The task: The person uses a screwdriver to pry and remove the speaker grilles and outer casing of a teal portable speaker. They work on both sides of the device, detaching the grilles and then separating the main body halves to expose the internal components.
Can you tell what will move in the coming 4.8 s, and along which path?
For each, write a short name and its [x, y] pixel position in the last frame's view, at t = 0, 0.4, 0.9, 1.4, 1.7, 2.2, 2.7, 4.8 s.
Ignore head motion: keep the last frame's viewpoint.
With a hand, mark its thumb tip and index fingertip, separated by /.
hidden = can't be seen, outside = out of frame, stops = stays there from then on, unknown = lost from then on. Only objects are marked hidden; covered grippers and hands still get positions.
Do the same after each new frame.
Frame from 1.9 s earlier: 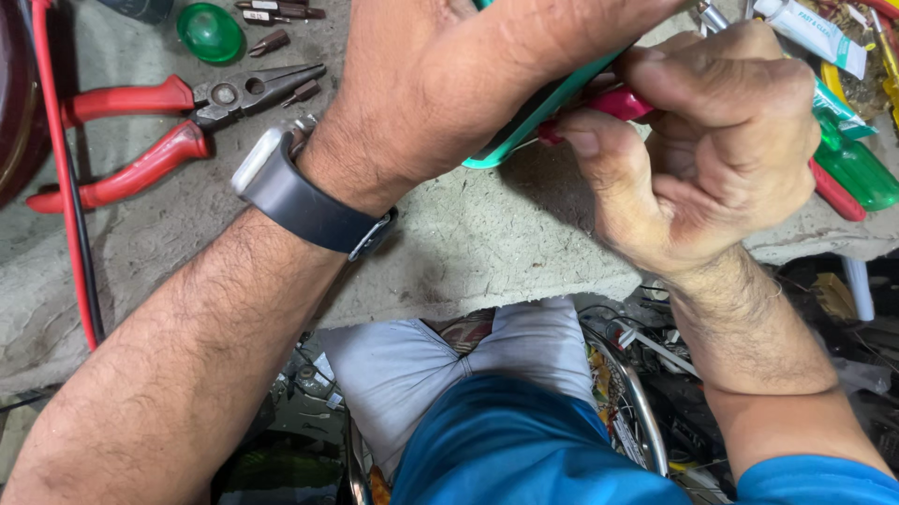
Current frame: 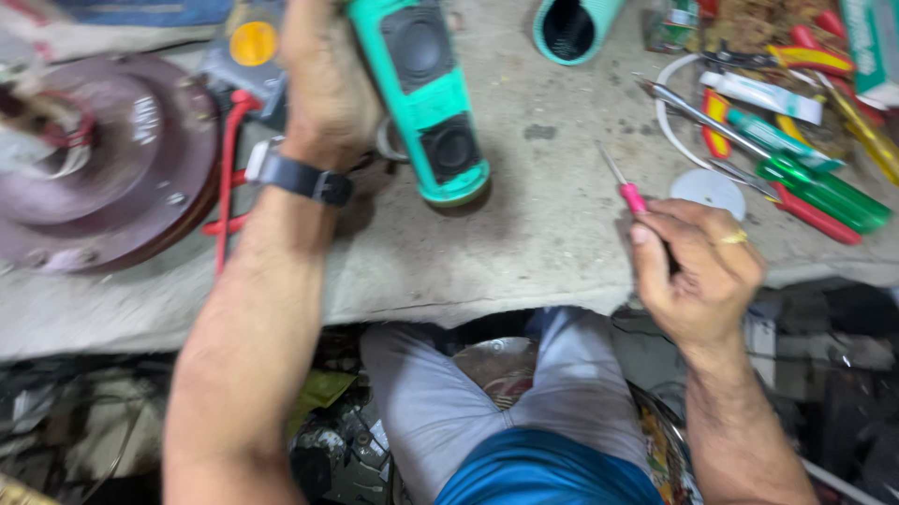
teal and green portable speaker: hidden [416, 88] [417, 88] [445, 73] [446, 78] [446, 74] [452, 70] [459, 62]
right hand: [638, 222]/[645, 219] [639, 233]/[648, 224] [624, 246]/[717, 184] [645, 226]/[668, 218] [649, 228]/[669, 214] [654, 222]/[669, 217] stops

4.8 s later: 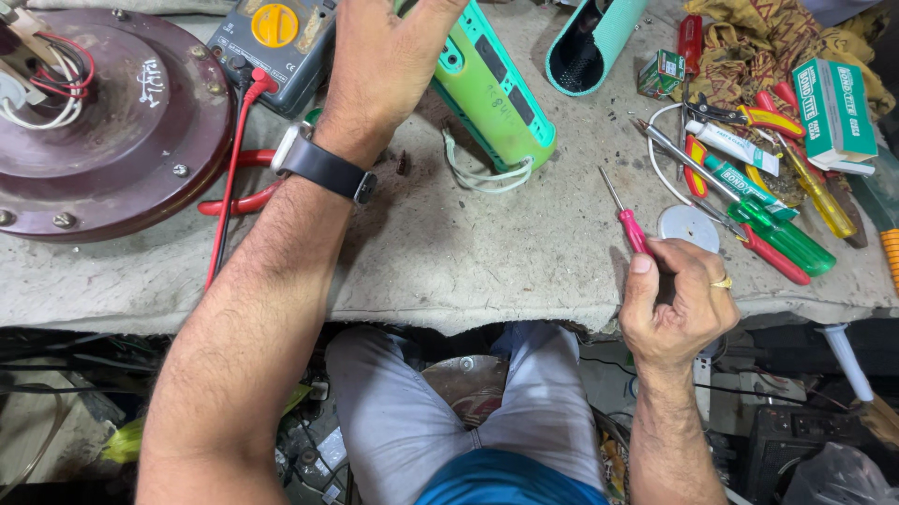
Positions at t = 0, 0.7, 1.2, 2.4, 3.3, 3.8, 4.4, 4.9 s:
teal and green portable speaker: [480, 81] [479, 78] hidden [450, 89] [450, 89] [458, 96] [463, 94] [463, 91]
left hand: outside/[438, 4] outside/[414, 18] unknown
right hand: [645, 252]/[655, 248] [644, 252]/[655, 248] [645, 252]/[654, 249] [663, 154]/[666, 139] [617, 132]/[623, 125] [633, 122]/[642, 123] [623, 132]/[644, 141] [623, 134]/[628, 127]

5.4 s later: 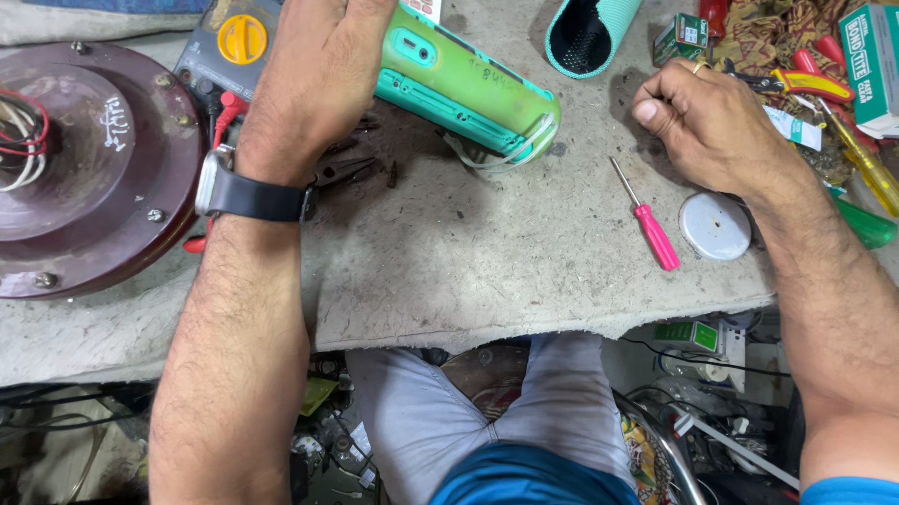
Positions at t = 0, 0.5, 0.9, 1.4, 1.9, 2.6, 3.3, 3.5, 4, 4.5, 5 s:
teal and green portable speaker: [447, 81] [455, 92] [465, 88] [465, 90] [468, 88] [474, 85] [471, 86] [477, 102] [506, 141] [514, 145] [514, 145]
left hand: outside outside/[406, 28] outside/[416, 31] outside/[401, 9] unknown
right hand: [637, 109]/[647, 101] [670, 80]/[677, 80] [658, 84]/[671, 86] [655, 91]/[667, 90] [630, 126]/[628, 111] [640, 170]/[627, 155] outside [659, 39]/[654, 23] [610, 141]/[653, 116] [600, 138]/[648, 131] [606, 132]/[638, 127]

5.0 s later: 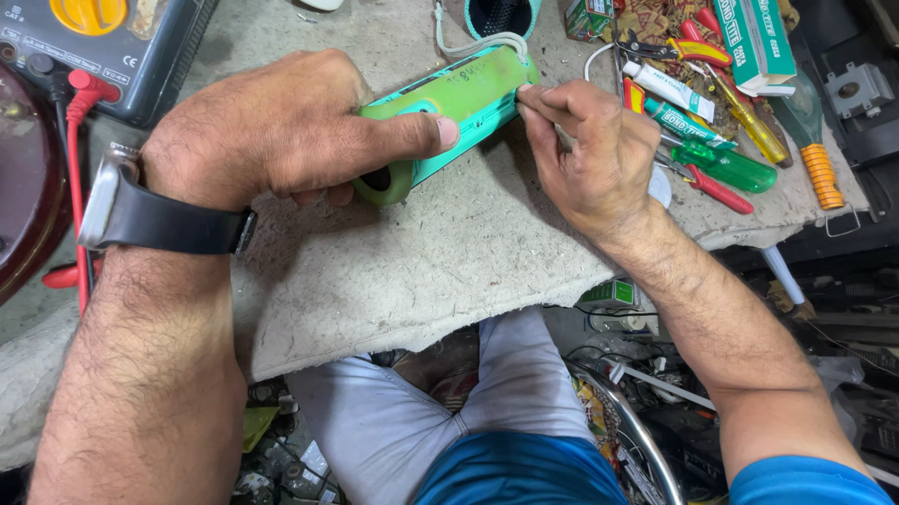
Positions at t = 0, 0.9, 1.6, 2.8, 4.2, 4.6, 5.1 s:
teal and green portable speaker: [442, 119] [427, 108] [425, 102] [479, 76] [489, 83] stops
small pink-handled screwdriver: hidden hidden [576, 178] outside [537, 10] stops
left hand: [442, 135]/[350, 185] [422, 113]/[348, 172] [407, 111]/[360, 99] [505, 120]/[427, 84] [504, 130]/[439, 87] stops
right hand: [529, 103]/[561, 94] [512, 93]/[549, 81] [577, 192]/[606, 167] outside [555, 14]/outside outside outside

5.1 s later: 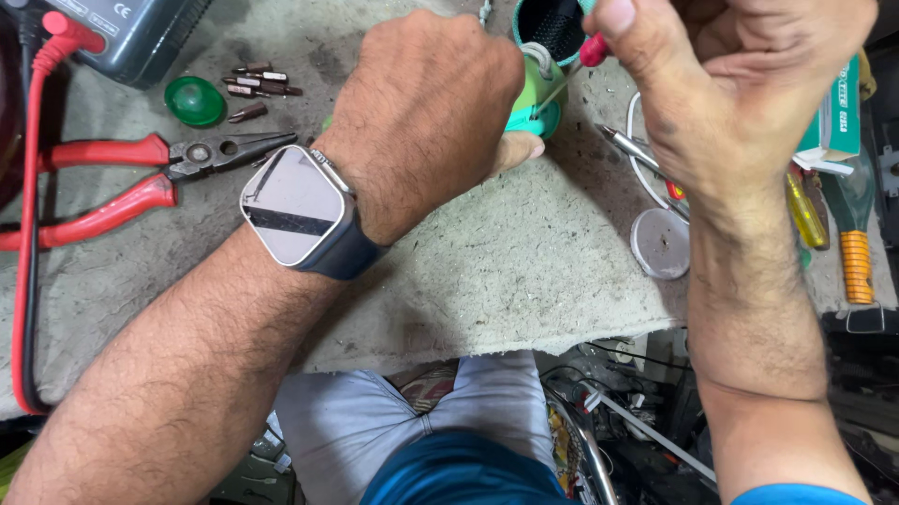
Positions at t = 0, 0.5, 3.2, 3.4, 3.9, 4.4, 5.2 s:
teal and green portable speaker: [528, 101] [523, 104] [442, 123] [451, 134] [448, 132] [434, 124] [440, 127]
small pink-handled screwdriver: [591, 52] [580, 41] [621, 40] [618, 49] [659, 22] [618, 36] [591, 49]
left hand: [526, 155]/[471, 96] [521, 157]/[468, 94] [439, 180]/[482, 63] [445, 201]/[482, 49] [501, 14]/[443, 66] [468, 131]/[465, 93] [480, 142]/[481, 95]
right hand: [605, 0]/outside [596, 40]/[601, 35] [693, 10]/[673, 19] [693, 24]/[670, 31] [706, 5]/[663, 28] [666, 4]/[647, 21] [638, 27]/[617, 17]

